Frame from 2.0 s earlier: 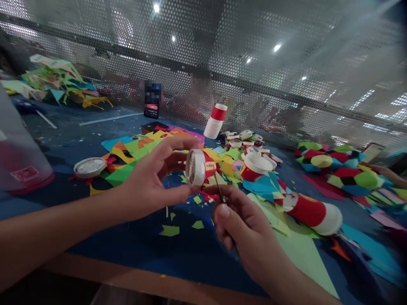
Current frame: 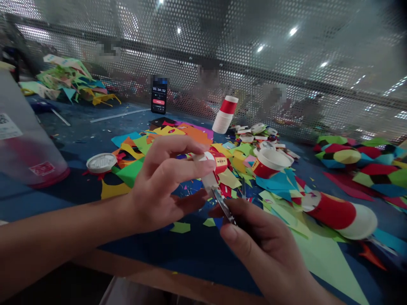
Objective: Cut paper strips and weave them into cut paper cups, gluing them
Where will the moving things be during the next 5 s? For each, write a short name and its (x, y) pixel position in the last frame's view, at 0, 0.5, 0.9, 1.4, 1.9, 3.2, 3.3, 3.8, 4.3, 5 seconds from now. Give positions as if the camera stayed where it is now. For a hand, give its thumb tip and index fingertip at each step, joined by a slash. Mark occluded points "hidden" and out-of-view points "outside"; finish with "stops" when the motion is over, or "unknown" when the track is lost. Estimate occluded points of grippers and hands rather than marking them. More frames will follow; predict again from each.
black thread snips: (226, 210) (230, 208) (231, 204) (232, 205) (233, 207) (231, 206) (231, 207) (231, 206) (236, 204) (234, 217)
left hand: (211, 190)/(214, 171) (210, 188)/(219, 172) (218, 196)/(224, 166) (212, 191)/(221, 161) (217, 193)/(224, 164) (217, 196)/(229, 170) (216, 195)/(224, 169) (217, 194)/(225, 173) (215, 195)/(221, 162) (212, 197)/(212, 159)
right hand: (211, 219)/(205, 222) (216, 216)/(214, 227) (218, 213)/(217, 222) (220, 210)/(221, 210) (219, 211)/(221, 211) (218, 210)/(220, 220) (218, 209)/(222, 223) (221, 211)/(224, 232) (226, 208)/(227, 226) (217, 219)/(226, 223)

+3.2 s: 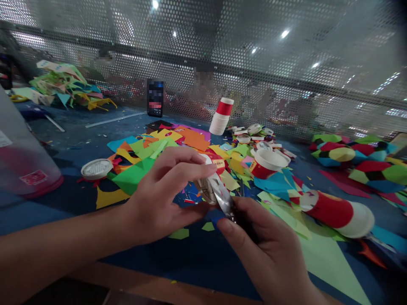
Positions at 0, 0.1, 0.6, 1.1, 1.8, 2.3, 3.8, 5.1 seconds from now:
black thread snips: (229, 210) (229, 211) (229, 209) (234, 208) (231, 221) (232, 220) (230, 225) (229, 225)
left hand: (214, 200)/(225, 174) (213, 199)/(220, 173) (214, 199)/(220, 177) (212, 199)/(216, 166) (209, 201)/(207, 164) (211, 204)/(211, 167) (215, 210)/(221, 176) (212, 202)/(215, 185)
right hand: (215, 215)/(218, 225) (216, 214)/(220, 228) (218, 216)/(223, 237) (223, 212)/(225, 231) (214, 225)/(224, 228) (212, 222)/(227, 231) (210, 227)/(226, 245) (212, 228)/(218, 243)

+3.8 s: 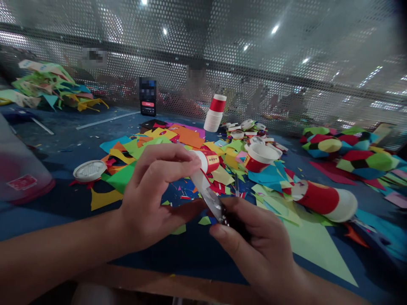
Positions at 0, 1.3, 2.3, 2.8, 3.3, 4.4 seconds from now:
white cut paper cup base: (202, 183) (201, 184) (202, 189) (202, 188) (204, 194) (199, 176)
black thread snips: (224, 217) (222, 217) (221, 218) (222, 218) (220, 223) (263, 193)
left hand: (208, 204)/(211, 169) (205, 196)/(207, 178) (197, 195)/(201, 182) (198, 194)/(202, 183) (196, 199)/(204, 187) (202, 186)/(207, 162)
right hand: (205, 219)/(220, 236) (206, 221)/(213, 235) (204, 224)/(209, 234) (206, 221)/(213, 235) (196, 235)/(201, 225) (225, 197)/(243, 205)

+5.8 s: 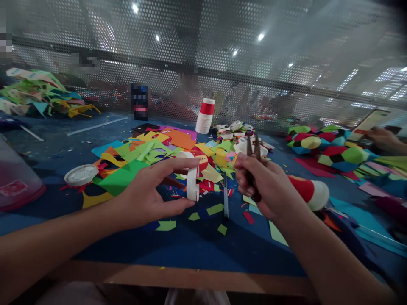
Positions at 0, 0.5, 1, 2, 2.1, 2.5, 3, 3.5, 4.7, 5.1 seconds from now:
white cut paper cup base: (193, 183) (186, 173) (190, 184) (192, 182) (191, 179) (188, 179) (188, 179) (182, 172) (192, 185) (194, 188)
black thread snips: (253, 165) hidden hidden (246, 185) (246, 185) (246, 185) (246, 185) (246, 185) hidden hidden
green paper strip with blue band: (215, 209) (215, 209) (215, 209) (219, 213) (200, 215) (201, 196) (185, 229) (201, 205) (193, 185) (195, 188)
left hand: (191, 202)/(202, 165) (192, 192)/(186, 160) (191, 200)/(197, 172) (192, 198)/(196, 168) (192, 195)/(194, 163) (187, 194)/(191, 162) (188, 195)/(191, 165) (186, 185)/(183, 153) (188, 198)/(199, 161) (190, 203)/(200, 163)
right hand: (231, 156)/(240, 168) (226, 162)/(226, 164) (239, 172)/(241, 169) (210, 218)/(209, 216) (210, 211)/(212, 215) (223, 185)/(221, 189) (193, 228)/(187, 216) (210, 213)/(197, 200) (198, 184)/(206, 190) (198, 189)/(205, 193)

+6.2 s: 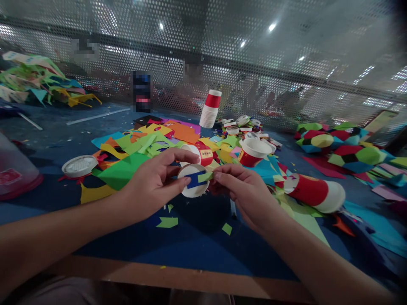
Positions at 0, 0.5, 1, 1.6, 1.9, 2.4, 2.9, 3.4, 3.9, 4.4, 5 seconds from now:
white cut paper cup base: (193, 180) (204, 184) (204, 185) (203, 186) (203, 186) (203, 184) (204, 184) (204, 186) (206, 188) (199, 186) (198, 184)
green paper strip with blue band: (194, 180) (202, 183) (196, 186) (196, 188) (197, 188) (200, 184) (198, 185) (203, 184) (201, 189) (190, 187) (189, 186)
left hand: (192, 179)/(197, 162) (202, 206)/(206, 163) (200, 201)/(210, 166) (197, 201)/(212, 168) (197, 202)/(212, 169) (197, 201)/(211, 167) (198, 198)/(211, 167) (197, 203)/(213, 169) (194, 204)/(194, 199) (196, 204)/(202, 181) (194, 200)/(205, 177)
right hand: (211, 172)/(211, 176) (214, 170)/(218, 178) (213, 175)/(215, 181) (209, 176)/(206, 178) (209, 176)/(206, 179) (214, 172)/(215, 176) (215, 176)/(212, 177) (217, 177)/(219, 182) (217, 180)/(219, 184) (211, 183)/(214, 189) (217, 176)/(215, 183)

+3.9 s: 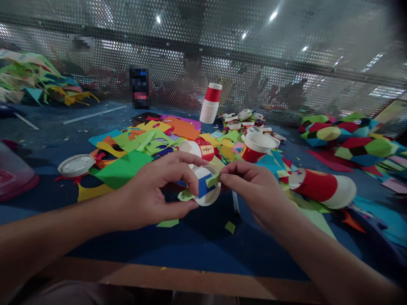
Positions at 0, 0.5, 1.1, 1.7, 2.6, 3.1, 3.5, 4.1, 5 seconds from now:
white cut paper cup base: (206, 186) (199, 184) (198, 182) (199, 182) (198, 170) (188, 177) stops
green paper strip with blue band: (202, 186) (190, 185) (189, 184) (189, 183) hidden hidden (206, 182) stops
left hand: (194, 202)/(194, 197) (197, 203)/(202, 179) (195, 198)/(205, 174) (195, 200)/(204, 176) (201, 160)/(193, 169) (197, 157)/(192, 172) (194, 156)/(190, 171) stops
right hand: (218, 177)/(220, 181) (211, 180)/(215, 186) (218, 173)/(216, 180) (218, 179)/(219, 184) (217, 178)/(211, 174) (202, 181)/(207, 188) (203, 175)/(209, 187) (201, 176)/(207, 185) (206, 175)/(210, 182)

